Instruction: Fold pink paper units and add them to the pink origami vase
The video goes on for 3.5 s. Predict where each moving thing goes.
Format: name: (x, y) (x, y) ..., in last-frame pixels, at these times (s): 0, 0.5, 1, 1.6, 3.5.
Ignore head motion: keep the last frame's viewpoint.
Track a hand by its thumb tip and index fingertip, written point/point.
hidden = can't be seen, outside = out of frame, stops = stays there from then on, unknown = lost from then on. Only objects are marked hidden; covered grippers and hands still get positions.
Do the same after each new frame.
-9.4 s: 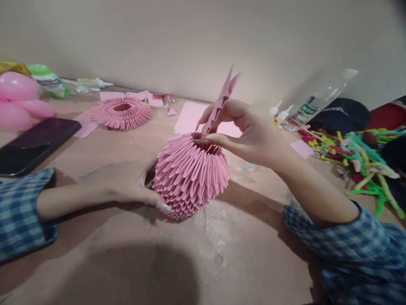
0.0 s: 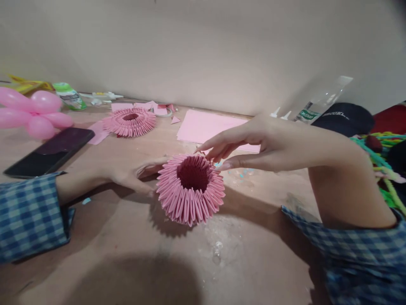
pink origami vase: hidden (187, 196) (191, 196) (196, 199) (197, 169)
right hand: (219, 165)/(196, 159) (217, 159)/(203, 169) (201, 176)/(224, 176) (206, 170)/(230, 173) (224, 144)/(219, 154)

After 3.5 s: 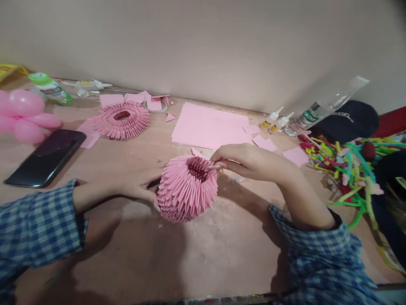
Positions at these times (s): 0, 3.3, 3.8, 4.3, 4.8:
strip of folded pink paper units: (197, 153) (197, 153) (199, 154) (211, 141) (206, 140)
right hand: (213, 166)/(210, 170) (249, 150)/(250, 154) (200, 156)/(201, 159) (208, 150)/(208, 147) (202, 137)/(207, 130)

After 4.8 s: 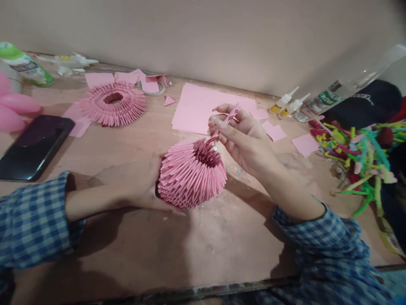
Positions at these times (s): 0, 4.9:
right hand: (212, 121)/(215, 114) (189, 184)/(179, 180)

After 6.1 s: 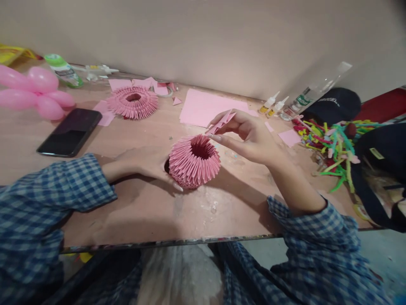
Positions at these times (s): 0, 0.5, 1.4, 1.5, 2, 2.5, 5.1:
pink origami vase: (193, 162) (195, 160) (195, 160) (196, 160) (196, 159) (197, 159) (197, 173)
strip of folded pink paper units: (220, 123) (226, 122) (228, 122) (228, 123) (228, 122) (229, 123) (208, 140)
left hand: (183, 183)/(195, 152) (184, 186)/(191, 148) (182, 187)/(189, 145) (183, 187)/(190, 146) (178, 181)/(182, 144) (181, 178)/(181, 144) (211, 152)/(199, 145)
right hand: (211, 142)/(215, 133) (216, 140)/(219, 132) (216, 138)/(220, 133) (215, 138)/(220, 133) (218, 138)/(220, 131) (219, 137)/(221, 130) (211, 146)/(204, 144)

